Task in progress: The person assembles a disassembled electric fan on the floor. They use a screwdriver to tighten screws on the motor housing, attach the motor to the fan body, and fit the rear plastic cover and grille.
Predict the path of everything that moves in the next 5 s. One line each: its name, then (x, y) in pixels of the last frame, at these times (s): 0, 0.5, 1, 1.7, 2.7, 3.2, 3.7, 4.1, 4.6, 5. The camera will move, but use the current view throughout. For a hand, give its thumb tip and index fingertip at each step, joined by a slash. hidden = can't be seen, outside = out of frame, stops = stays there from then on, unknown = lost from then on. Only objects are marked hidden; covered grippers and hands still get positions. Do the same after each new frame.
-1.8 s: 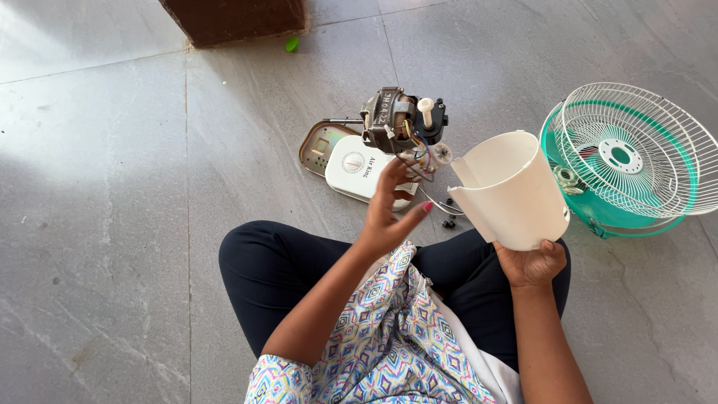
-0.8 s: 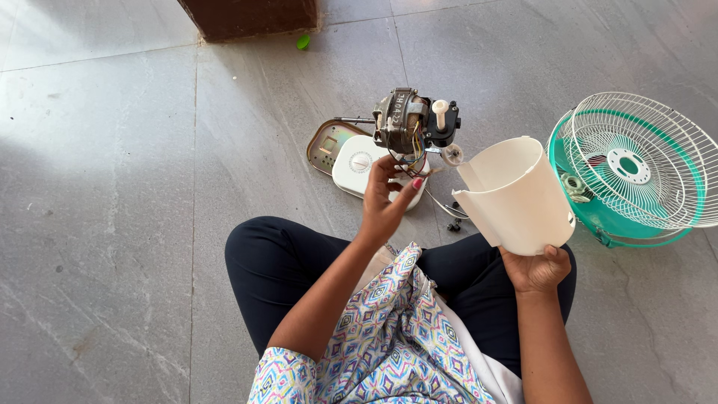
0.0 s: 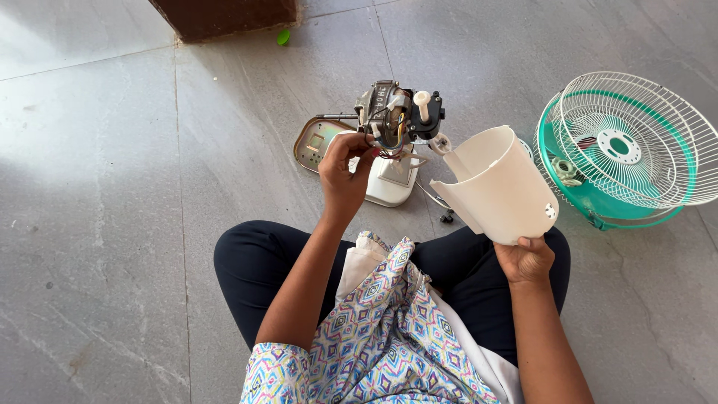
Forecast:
white cylindrical plastic motor cover: (498, 186) (496, 188) (499, 185) (495, 186) (497, 184) (498, 183) (492, 181) (483, 175) (535, 171) (536, 159)
fan body with exposed motor and white base: (386, 137) (388, 135) (390, 129) (388, 133) (389, 132) (389, 131) (389, 132) (388, 136) (392, 150) (394, 156)
left hand: (377, 149)/(370, 139) (386, 149)/(382, 141) (394, 161)/(379, 143) (378, 157)/(359, 142) (392, 159)/(377, 151) (394, 157)/(382, 154) (404, 171)/(387, 168) (422, 187)/(418, 178) (442, 193)/(452, 174) (453, 181)/(452, 174)
right hand: (522, 238)/(518, 203) (519, 242)/(517, 203) (522, 241)/(520, 205) (516, 239)/(515, 203) (517, 238)/(515, 204) (516, 237)/(516, 202) (494, 242)/(523, 193) (494, 234)/(508, 190) (551, 227)/(533, 190) (558, 207)/(545, 172)

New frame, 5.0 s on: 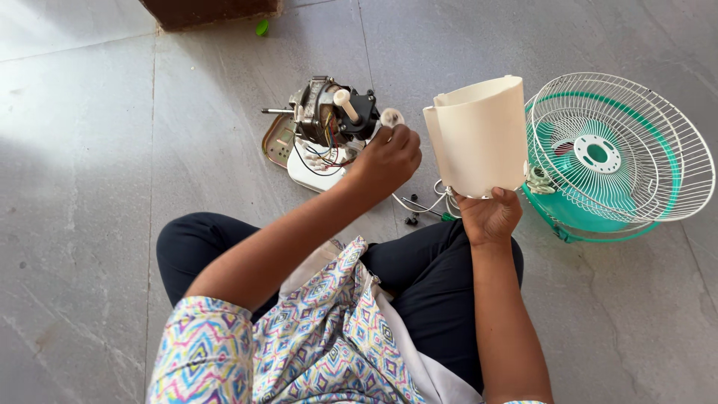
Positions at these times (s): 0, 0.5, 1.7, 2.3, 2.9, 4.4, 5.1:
white cylindrical plastic motor cover: (478, 137) (483, 127) (470, 130) (475, 129) (459, 135) (428, 154) (407, 158)
fan body with exposed motor and white base: (333, 131) (328, 121) (351, 150) (335, 110) (348, 140) (339, 134) (339, 136)
left hand: (399, 160)/(398, 153) (387, 143)/(398, 121) (394, 113)/(394, 107) (392, 150)/(396, 138) (381, 106)/(385, 90) (396, 111)/(391, 112) (387, 117)/(387, 116)
right hand: (496, 187)/(490, 152) (500, 177)/(496, 149) (495, 175)/(486, 149) (496, 174)/(486, 147) (485, 187)/(482, 154) (442, 204)/(457, 151) (410, 212)/(447, 144)

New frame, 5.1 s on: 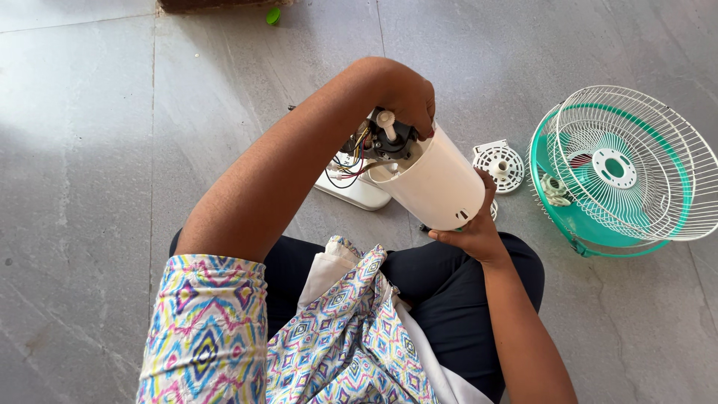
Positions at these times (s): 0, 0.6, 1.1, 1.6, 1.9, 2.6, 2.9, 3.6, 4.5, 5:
white cylindrical plastic motor cover: (433, 180) (428, 177) (423, 173) (423, 167) (420, 166) (426, 163) (427, 159) (428, 157) (555, 221) (564, 262)
fan body with exposed motor and white base: (366, 153) (352, 152) (341, 127) (334, 121) (332, 118) (331, 114) (332, 115) (335, 117) (360, 142) (346, 143)
left hand: (421, 138)/(418, 136) (400, 81)/(402, 74) (331, 176)/(321, 146) (337, 161)/(316, 118) (336, 160)/(324, 110) (333, 157)/(339, 131) (339, 153)/(344, 132) (344, 152)/(339, 127) (362, 180)/(360, 152) (371, 182)/(367, 155)
right hand: (433, 235)/(475, 169) (426, 235)/(473, 168) (417, 227)/(474, 164) (412, 224)/(475, 162) (410, 224)/(472, 161) (420, 220)/(478, 154) (427, 219)/(482, 148) (420, 215)/(487, 149) (539, 265)/(606, 249) (555, 301)/(605, 289)

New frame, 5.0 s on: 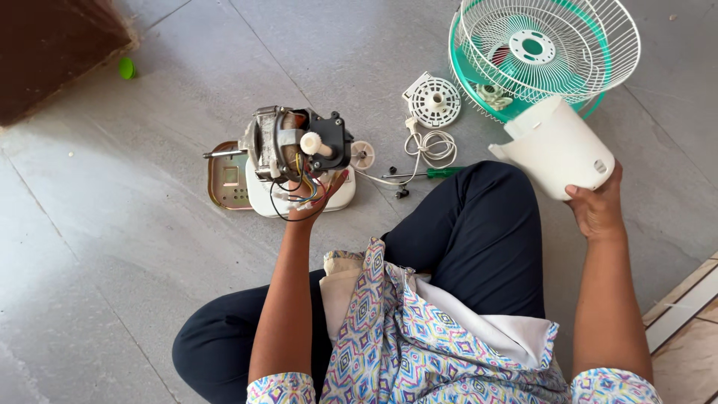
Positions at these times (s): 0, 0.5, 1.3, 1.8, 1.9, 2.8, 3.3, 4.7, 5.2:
white cylindrical plastic motor cover: (554, 147) (415, 75) (389, 75) stops
fan body with exposed motor and white base: (297, 157) (297, 165) (312, 165) (294, 161) (290, 168) (255, 208) (267, 199) (276, 196) (282, 202)
left hand: (344, 179)/(324, 156) (335, 177)/(321, 162) (324, 171)/(321, 158) (319, 170)/(299, 156) (311, 168)/(287, 155) (292, 183)/(285, 170) (308, 174)/(306, 162) (344, 202)/(317, 153) (335, 207)/(315, 174)
right hand: (565, 187)/(599, 150) (416, 101)/(461, 73) (383, 95)/(423, 52) (325, 192)/(321, 110) (322, 195)/(318, 116) (348, 186)/(340, 148) (369, 170)/(363, 154) (437, 128)/(449, 111) (431, 130)/(446, 104)

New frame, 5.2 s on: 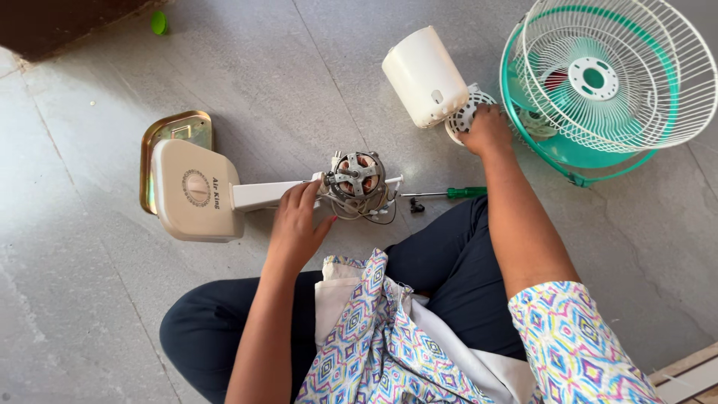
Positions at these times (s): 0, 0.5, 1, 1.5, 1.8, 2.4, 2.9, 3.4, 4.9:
fan body with exposed motor and white base: (280, 193) (270, 190) (262, 187) stops
round white perforated motor plate: (469, 116) (464, 137) (422, 190) (376, 245) (347, 218) (321, 165) (321, 159) stops
left hand: (332, 217)/(316, 179) (327, 199)/(314, 169) (347, 203)/(335, 181) (366, 222)/(373, 211) (334, 203)/(346, 194) (313, 170)/(319, 155) (315, 173)/(298, 154) (313, 174)/(295, 156) (325, 189)/(291, 154)
right hand: (458, 136)/(482, 108) (466, 143)/(483, 132) (439, 194)/(444, 173) (399, 245)/(385, 212) (380, 254)/(364, 169) (352, 204)/(335, 135) (355, 204)/(344, 135) (355, 204)/(343, 136) (355, 164)/(352, 155)

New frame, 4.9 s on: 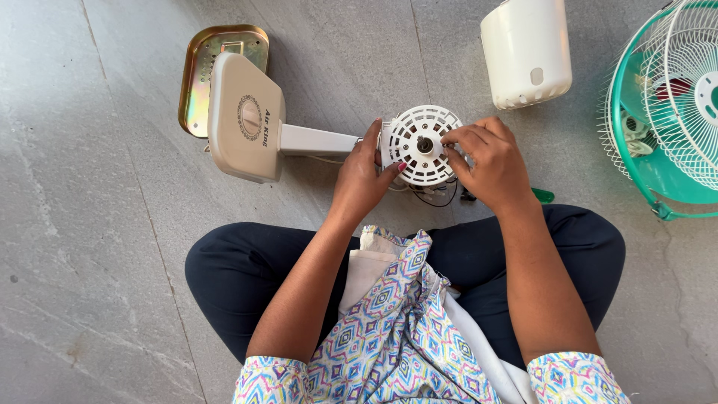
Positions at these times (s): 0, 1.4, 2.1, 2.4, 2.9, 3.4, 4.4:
left hand: (401, 167)/(375, 120) (410, 177)/(384, 123) (417, 186)/(387, 119) (416, 186)/(386, 118) (414, 185)/(386, 118) (414, 187)/(388, 121) (414, 195)/(387, 127)
right hand: (446, 152)/(448, 142) (448, 155)/(446, 145) (446, 159)/(458, 112) (445, 167)/(458, 113) (443, 170)/(457, 112) (442, 174)/(457, 114) (487, 187)/(486, 175)

